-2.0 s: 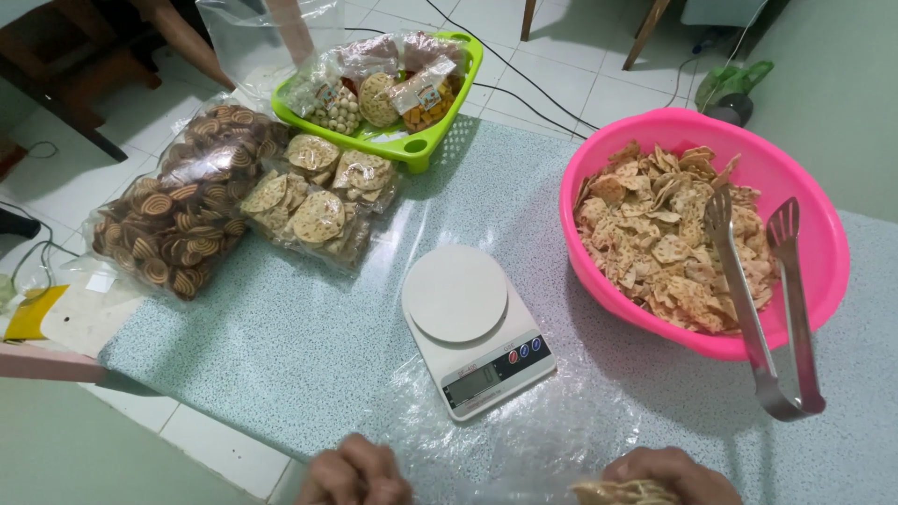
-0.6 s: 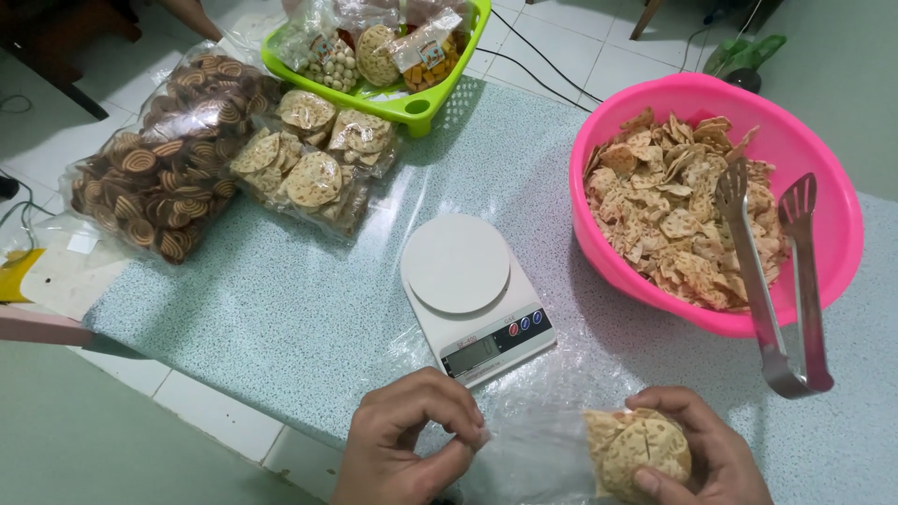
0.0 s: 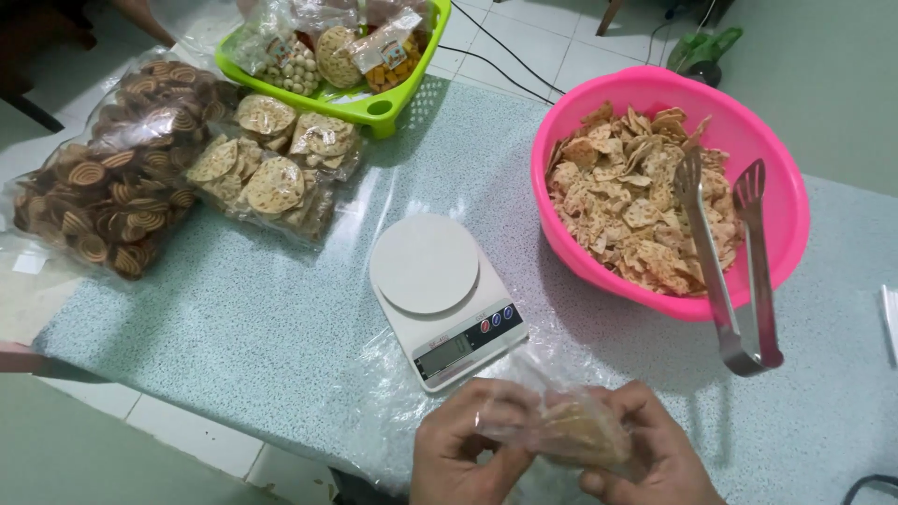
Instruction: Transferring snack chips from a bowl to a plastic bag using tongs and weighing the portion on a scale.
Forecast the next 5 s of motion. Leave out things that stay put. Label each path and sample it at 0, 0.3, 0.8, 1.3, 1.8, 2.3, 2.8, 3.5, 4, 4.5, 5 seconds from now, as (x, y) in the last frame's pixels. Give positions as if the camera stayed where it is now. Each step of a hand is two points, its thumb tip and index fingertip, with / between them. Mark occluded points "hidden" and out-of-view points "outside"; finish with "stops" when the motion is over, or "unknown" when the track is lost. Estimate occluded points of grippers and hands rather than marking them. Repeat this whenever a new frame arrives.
small clear packet of round chips: (578, 429) (572, 433) (553, 413) (557, 398) (560, 409) (557, 413) (423, 255) stops
left hand: (543, 436)/(538, 429) (551, 431)/(546, 428) (551, 433)/(535, 430) (556, 452)/(543, 454) (558, 427)/(528, 366) (535, 422)/(532, 411) (413, 345)/(425, 313) (495, 398)/(486, 398) (555, 444)/(541, 441) (570, 434)/(562, 435) (448, 327)/(424, 299)
right hand: (585, 482)/(602, 426) (594, 434)/(586, 425) (598, 449)/(595, 429) (593, 410)/(583, 409) (611, 422)/(623, 393) (631, 408)/(601, 390) (634, 410)/(611, 387) (550, 468)/(546, 440) (533, 497)/(530, 465) (527, 490)/(583, 486) (554, 444)/(567, 399)

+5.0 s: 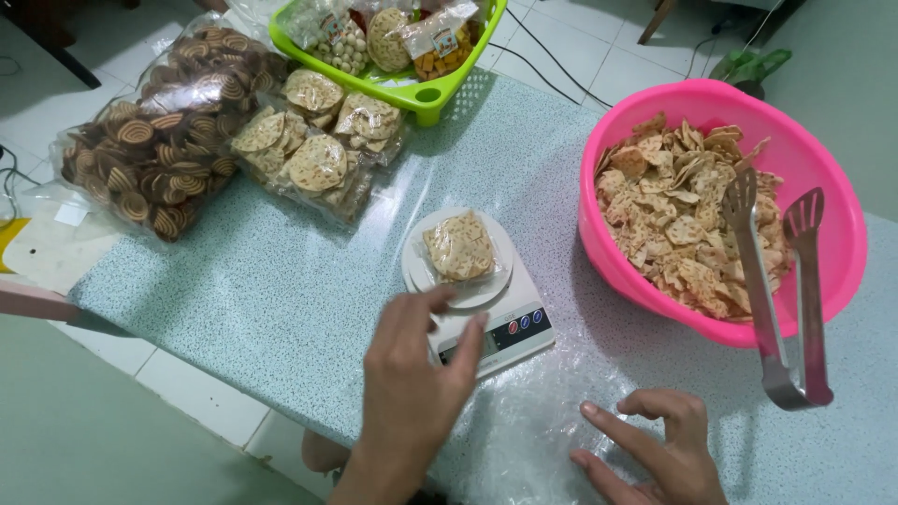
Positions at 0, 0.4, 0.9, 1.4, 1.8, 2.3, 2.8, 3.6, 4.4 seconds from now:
small clear packet of round chips: (459, 248) (463, 256) (575, 462) (367, 182) (298, 71) (305, 80) (296, 85) stops
clear plastic bag with rolled rim: hidden hidden hidden hidden hidden hidden hidden (547, 437) (572, 464)
left hand: (482, 324)/(460, 293) (477, 282)/(433, 248) (584, 483)/(562, 418) (353, 204)/(328, 171) (292, 58)/(266, 41) (332, 97)/(294, 82) (403, 269)/(382, 238) (535, 486)/(527, 497) (453, 481)/(456, 481)
right hand: (573, 452)/(593, 410) (570, 439)/(589, 390) (593, 495)/(587, 428) (597, 461)/(610, 400) (584, 440)/(587, 398) (576, 435)/(579, 392) (579, 421)/(592, 388) (613, 398)/(618, 373) (683, 471)/(615, 365)

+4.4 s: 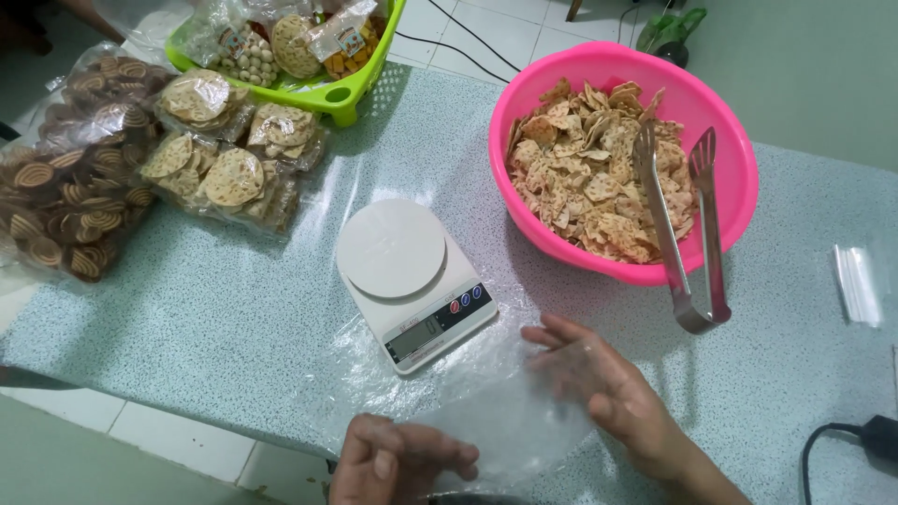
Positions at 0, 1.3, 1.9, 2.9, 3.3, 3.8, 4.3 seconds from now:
clear plastic bag with rolled rim: (505, 418) (526, 376) (512, 394) (504, 380) (510, 389) (510, 370) (491, 397)
left hand: (392, 457)/(398, 456) (503, 415)/(495, 431) (501, 426)/(488, 406) (523, 439)/(511, 444) (510, 432)/(478, 436) (493, 419)/(467, 467) (523, 415)/(533, 394)
right hand: (598, 402)/(545, 321) (509, 449)/(534, 451) (517, 427)/(539, 430) (529, 416)/(523, 393) (524, 434)/(520, 404) (530, 413)/(545, 407) (549, 403)/(541, 391)

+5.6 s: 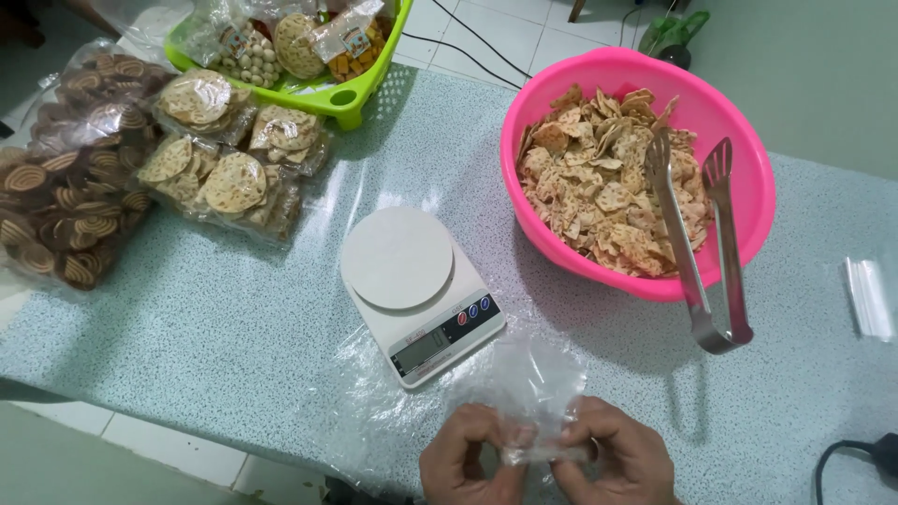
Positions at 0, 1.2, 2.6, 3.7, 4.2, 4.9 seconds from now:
clear plastic bag with rolled rim: (537, 407) (533, 400) (483, 400) hidden hidden (468, 396)
metal tongs: (703, 245) (703, 245) (823, 102) (835, 131) (800, 146) (808, 118)
left hand: (529, 423)/(508, 451) (538, 499)/(450, 367) (460, 415)/(456, 404) unknown
right hand: (559, 454)/(567, 439) (570, 416)/(597, 420) (777, 108)/(827, 95) (850, 126)/(813, 91) (801, 144)/(760, 119) (814, 96)/(801, 102)

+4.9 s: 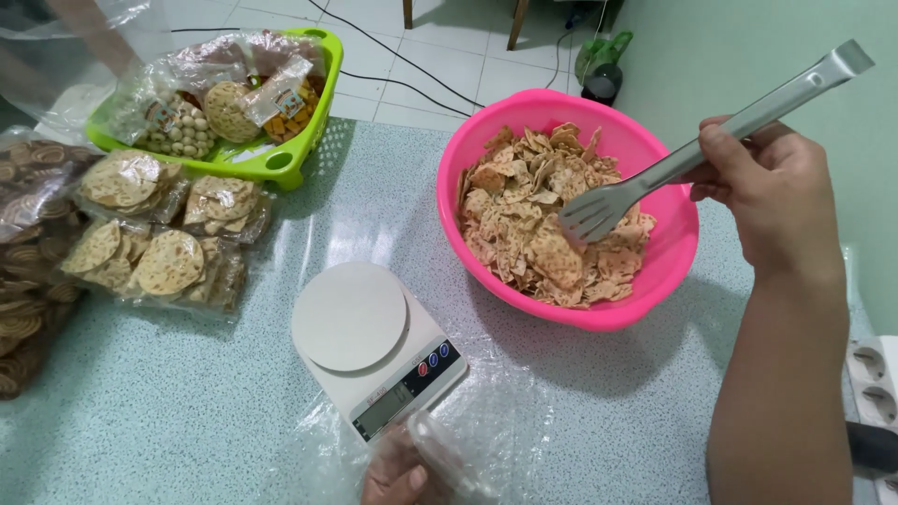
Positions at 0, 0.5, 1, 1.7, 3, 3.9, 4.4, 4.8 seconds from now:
clear plastic bag with rolled rim: (435, 452) (442, 457) (438, 457) (446, 458) (432, 475) (439, 491) (415, 488) (422, 475)
metal tongs: (709, 147) (741, 156) (706, 160) (679, 180) (544, 318) (524, 391) (520, 384) (644, 251)
left hand: (425, 474)/(426, 444) (435, 470)/(437, 442) (431, 470)/(436, 446) (433, 469)/(436, 448) (457, 477)/(416, 442) (402, 491)/(415, 451) (397, 481)/(420, 453) (370, 479)/(413, 445)
right hand: (708, 129)/(700, 133) (752, 144)/(728, 119) (705, 153)/(682, 139) (673, 179)/(649, 164) (539, 336)/(519, 301) (523, 435)/(500, 365) (506, 429)/(499, 374) (715, 223)/(717, 180)

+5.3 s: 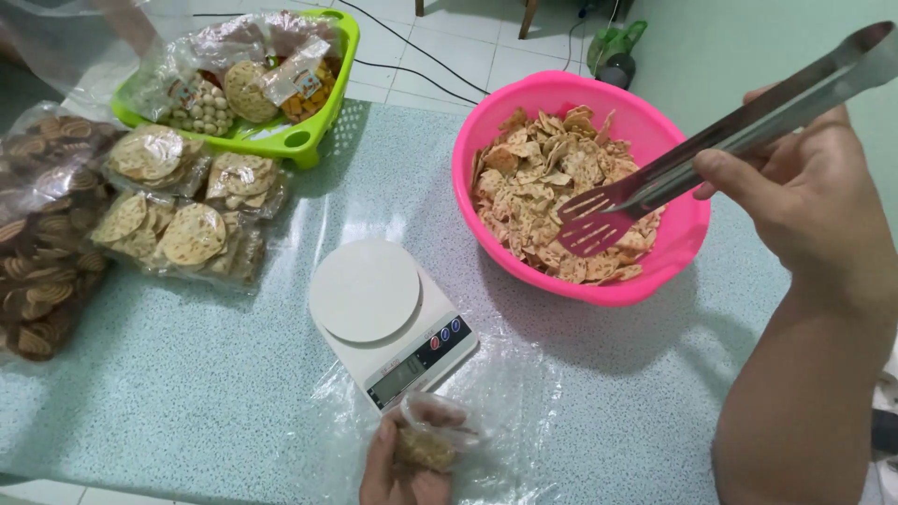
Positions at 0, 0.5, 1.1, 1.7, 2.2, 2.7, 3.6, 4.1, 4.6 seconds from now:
clear plastic bag with rolled rim: (432, 432) (440, 435) (417, 419) (431, 419) (455, 429) (432, 428) (436, 443) (433, 429) (433, 429)
metal tongs: (723, 147) (732, 137) (622, 252) (576, 277) (557, 300) (697, 185) (714, 132) (697, 145) (703, 138)
left hand: (389, 425)/(414, 409) (405, 429)/(423, 413) (402, 426)/(409, 389) (397, 418)/(414, 389) (416, 419)/(441, 402) (448, 446)/(440, 397) (399, 424)/(426, 422) (418, 433)/(431, 408) (420, 432)/(427, 399)
right hand: (702, 160)/(752, 108) (721, 129)/(772, 89) (666, 232)/(710, 133) (555, 306)/(583, 229) (540, 354)/(541, 276) (751, 171)/(795, 84) (656, 140)/(706, 137) (717, 119)/(744, 100) (672, 136)/(715, 109)

